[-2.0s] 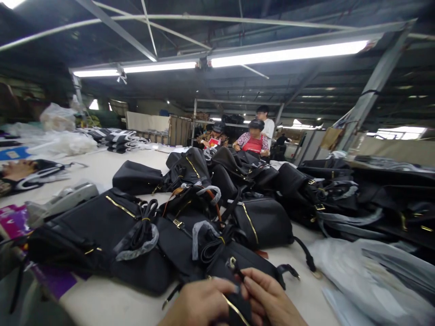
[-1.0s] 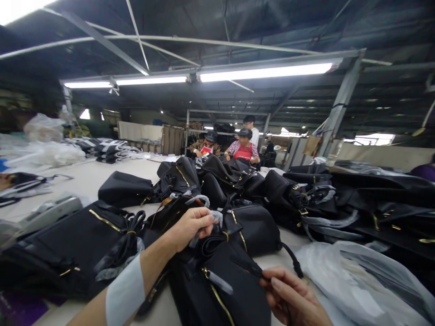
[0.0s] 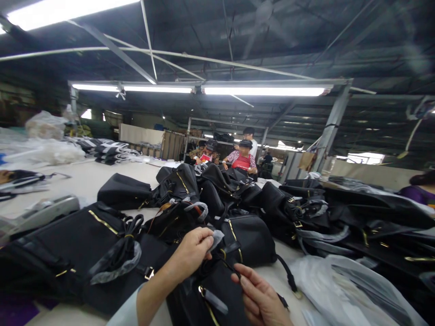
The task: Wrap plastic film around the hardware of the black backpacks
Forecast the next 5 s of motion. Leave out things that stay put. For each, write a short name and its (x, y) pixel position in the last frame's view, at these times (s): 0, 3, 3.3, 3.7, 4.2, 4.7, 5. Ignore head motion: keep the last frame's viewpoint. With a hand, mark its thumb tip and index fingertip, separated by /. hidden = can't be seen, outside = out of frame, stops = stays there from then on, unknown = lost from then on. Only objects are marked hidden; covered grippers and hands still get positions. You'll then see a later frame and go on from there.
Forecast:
black backpack with gold zipper: (214, 294) (214, 292) (216, 290) (222, 304) (221, 299) (216, 300) (216, 306)
left hand: (214, 240)/(219, 246) (204, 276)/(213, 265) (222, 285)/(217, 289) (221, 288)/(212, 284) (214, 284)/(207, 289) (182, 260)/(184, 276) (148, 278)/(148, 282)
right hand: (241, 276)/(235, 269) (217, 259)/(213, 272) (215, 260)/(211, 274) (215, 267)/(215, 284) (214, 270)/(218, 281) (210, 276)/(219, 284) (214, 270)/(217, 277)

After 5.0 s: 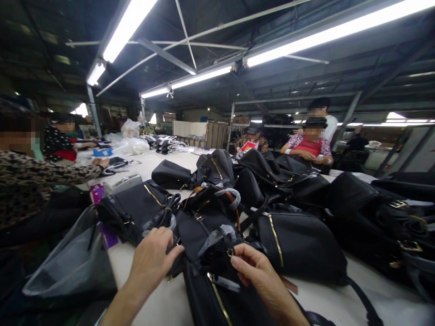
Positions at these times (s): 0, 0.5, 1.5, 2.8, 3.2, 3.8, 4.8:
black backpack with gold zipper: (228, 292) (229, 287) (219, 276) (220, 274) hidden hidden (220, 285)
left hand: (172, 242)/(173, 245) (203, 253)/(201, 272) (193, 250)/(200, 246) (168, 228)/(201, 236) (184, 243)/(184, 215) (187, 274)/(191, 224) (172, 292)/(183, 270)

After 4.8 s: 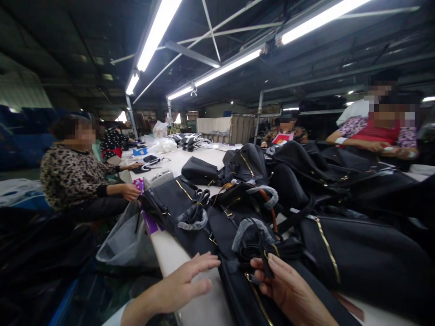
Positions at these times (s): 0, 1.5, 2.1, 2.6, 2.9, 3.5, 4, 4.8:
black backpack with gold zipper: (262, 288) (264, 274) (269, 280) (279, 292) (281, 296) (287, 309) stops
left hand: (211, 284)/(220, 265) (252, 233)/(256, 217) (253, 237)/(254, 221) (275, 244)/(269, 254) (272, 257)/(268, 258) (276, 267)/(272, 267) (269, 267)/(267, 269) (272, 279)/(268, 266)
right hand: (267, 260)/(260, 261) (283, 251)/(275, 256) (274, 252)/(271, 263) (281, 255)/(283, 268) (285, 256)/(285, 268) (277, 263)/(280, 269) (271, 254)/(272, 262) (271, 257)/(276, 267)

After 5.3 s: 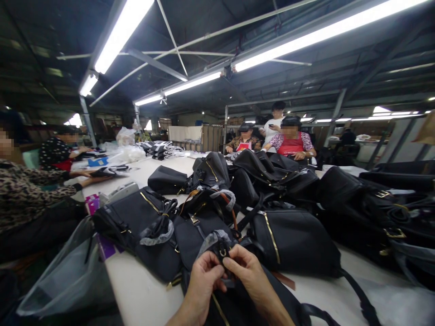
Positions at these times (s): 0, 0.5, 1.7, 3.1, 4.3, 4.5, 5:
black backpack with gold zipper: (235, 295) (232, 293) (228, 290) (224, 286) (228, 283) stops
left hand: (226, 267)/(219, 266) (219, 262)/(216, 261) (221, 271)/(218, 271) (228, 290)/(232, 285) (219, 278)/(228, 274) (213, 257)/(223, 228) (213, 251)/(224, 229)
right hand: (222, 258)/(229, 266) (229, 266)/(227, 266) (229, 258)/(221, 262) (225, 260)/(223, 268) (226, 270)/(232, 277) (230, 279)/(241, 289) (243, 290)/(243, 294)

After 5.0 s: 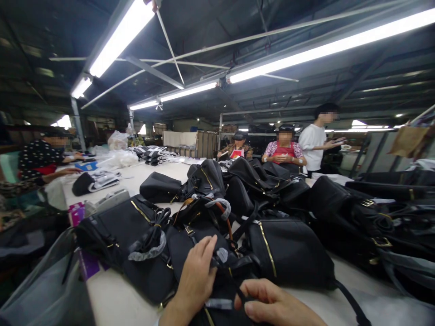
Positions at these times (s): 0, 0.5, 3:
black backpack with gold zipper: (228, 299) (230, 301) (241, 285)
left hand: (209, 266)/(220, 241) (224, 263)/(234, 262) (223, 297)/(234, 294)
right hand: (242, 311)/(242, 315) (249, 316)/outside (252, 223)/(254, 225)

